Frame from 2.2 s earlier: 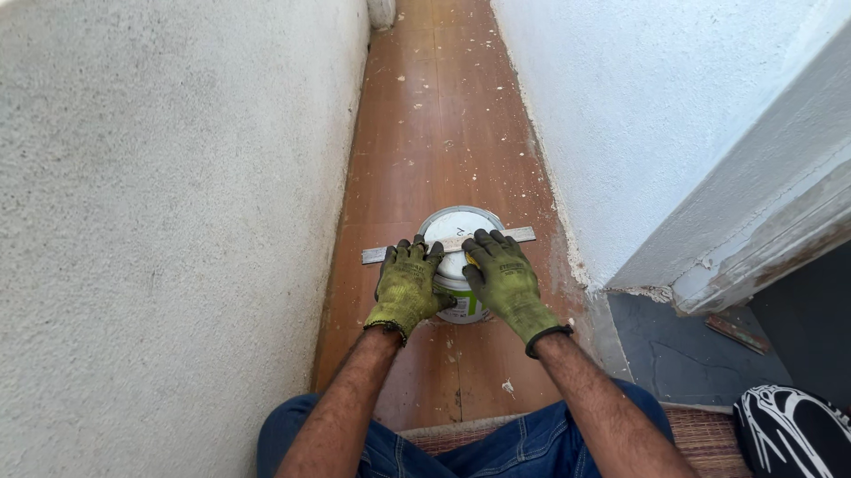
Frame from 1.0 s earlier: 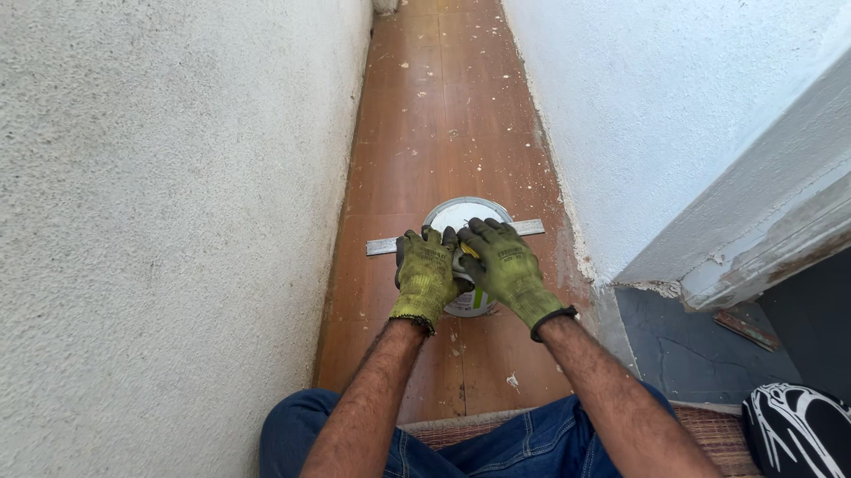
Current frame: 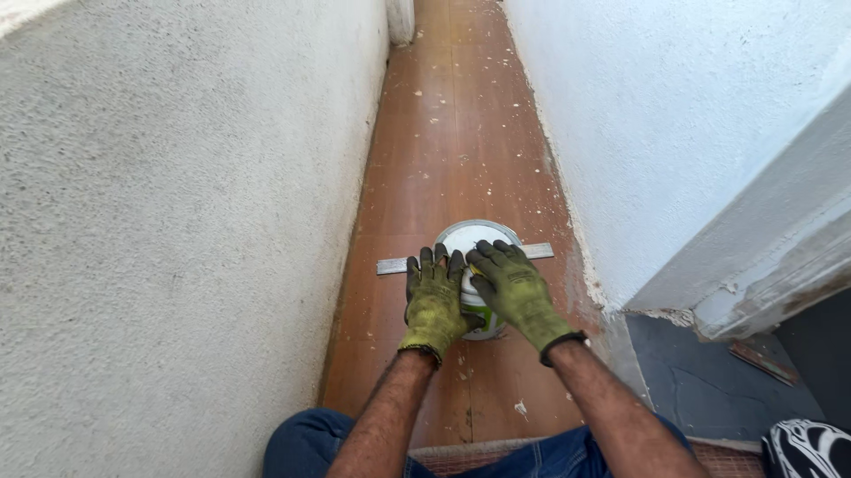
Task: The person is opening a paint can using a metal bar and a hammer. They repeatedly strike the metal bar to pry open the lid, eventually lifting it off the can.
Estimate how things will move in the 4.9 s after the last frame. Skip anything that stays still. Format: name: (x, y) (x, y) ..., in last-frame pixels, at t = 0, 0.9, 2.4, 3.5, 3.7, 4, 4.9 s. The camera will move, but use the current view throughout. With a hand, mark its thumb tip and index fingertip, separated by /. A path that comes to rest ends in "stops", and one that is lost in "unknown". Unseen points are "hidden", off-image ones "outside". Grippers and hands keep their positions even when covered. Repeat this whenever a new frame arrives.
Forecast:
orange and yellow sanding pad: (480, 267) hidden (446, 266) (493, 258) (487, 259) (478, 261) (473, 262)
left hand: (478, 326)/(456, 255) (487, 311)/(458, 252) (470, 282)/(459, 256) (517, 277)/(510, 246) (484, 264)/(469, 238) (497, 280)/(494, 251) (489, 279)/(481, 260)
right hand: (474, 275)/(473, 251) (484, 271)/(486, 249) (488, 276)/(491, 254) (514, 245)/(506, 228) (515, 249)/(507, 236) (511, 242)/(506, 233) (509, 239)/(504, 232)

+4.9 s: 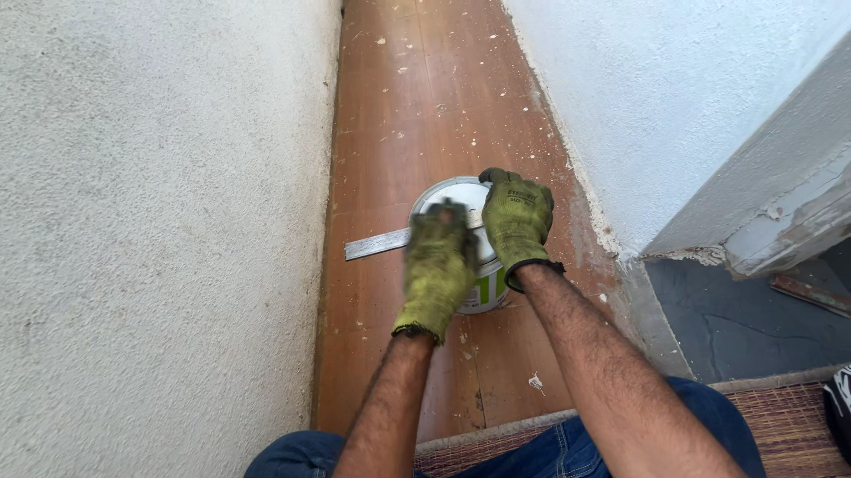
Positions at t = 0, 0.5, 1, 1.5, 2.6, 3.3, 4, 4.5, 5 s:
orange and yellow sanding pad: (457, 220) (453, 221) (454, 225) (416, 237) hidden hidden hidden hidden hidden
left hand: (477, 238)/(467, 217) (476, 241)/(467, 211) (480, 241)/(471, 210) (441, 252)/(432, 226) (396, 233)/(385, 212) (444, 237)/(432, 214) (426, 247)/(416, 225) (380, 241)/(371, 228) (389, 228)/(374, 206)
right hand: (496, 188)/(489, 180) (495, 189)/(487, 181) (497, 185)/(486, 180) (471, 188)/(488, 181) (488, 191)/(500, 190) (489, 187)/(502, 190) stops

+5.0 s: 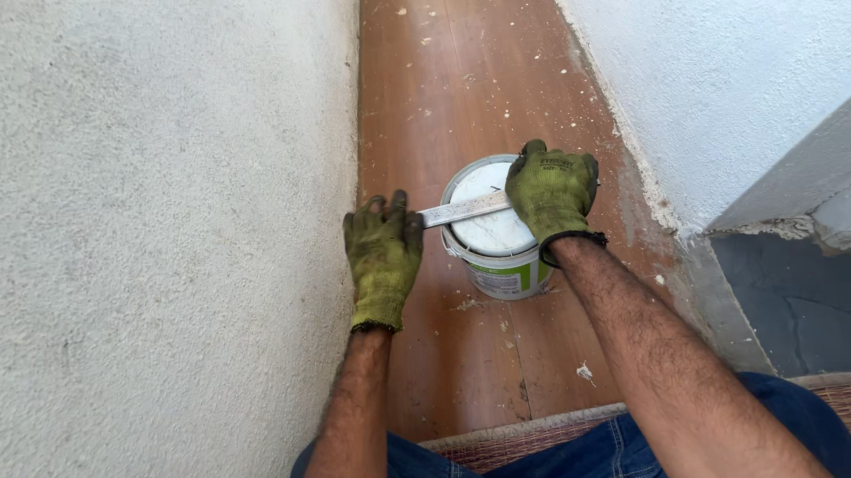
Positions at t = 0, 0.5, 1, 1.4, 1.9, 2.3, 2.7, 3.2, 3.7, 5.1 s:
left hand: (416, 213)/(399, 191) (448, 219)/(434, 203) (464, 217)/(444, 192) (442, 201)/(427, 183) (426, 203)/(406, 187) (443, 208)/(426, 185) (421, 205)/(408, 195) (428, 204)/(411, 190) (447, 201)/(434, 187) (480, 193)/(462, 167)

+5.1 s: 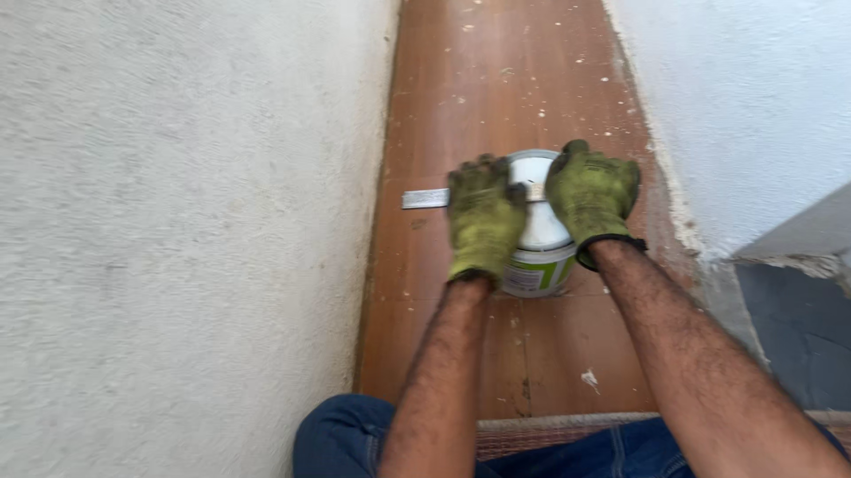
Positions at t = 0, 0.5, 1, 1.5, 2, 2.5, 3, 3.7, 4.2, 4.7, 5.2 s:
orange and yellow sanding pad: hidden (515, 205) (461, 210) (442, 223) (435, 227) (450, 222) (420, 212) (404, 215) (399, 219) (393, 215) (411, 212)
left hand: (510, 188)/(495, 160) (528, 204)/(506, 164) (446, 230)/(454, 194) (426, 243)/(435, 214) (417, 243)/(424, 213) (452, 240)/(441, 208) (449, 217)/(438, 192) (415, 235)/(415, 202) (403, 248)/(411, 209) (401, 235)/(407, 199) (412, 229)/(423, 195)

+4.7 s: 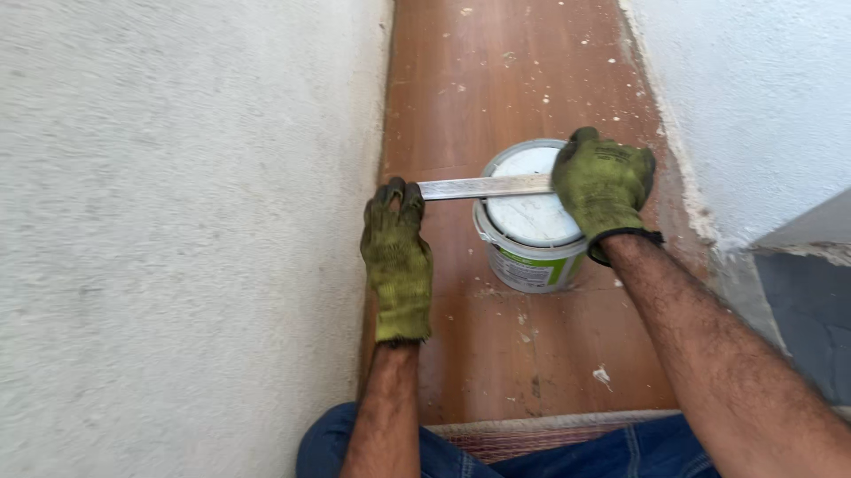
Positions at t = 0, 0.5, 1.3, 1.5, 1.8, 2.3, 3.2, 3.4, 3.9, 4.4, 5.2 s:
orange and yellow sanding pad: (398, 206) (415, 203) hidden hidden hidden (487, 197) hidden hidden hidden hidden hidden
left hand: (406, 226)/(412, 190) (417, 221)/(428, 186) (442, 222)/(453, 191) (407, 222)/(417, 190) (432, 201)/(443, 170) (482, 213)/(499, 177) unknown

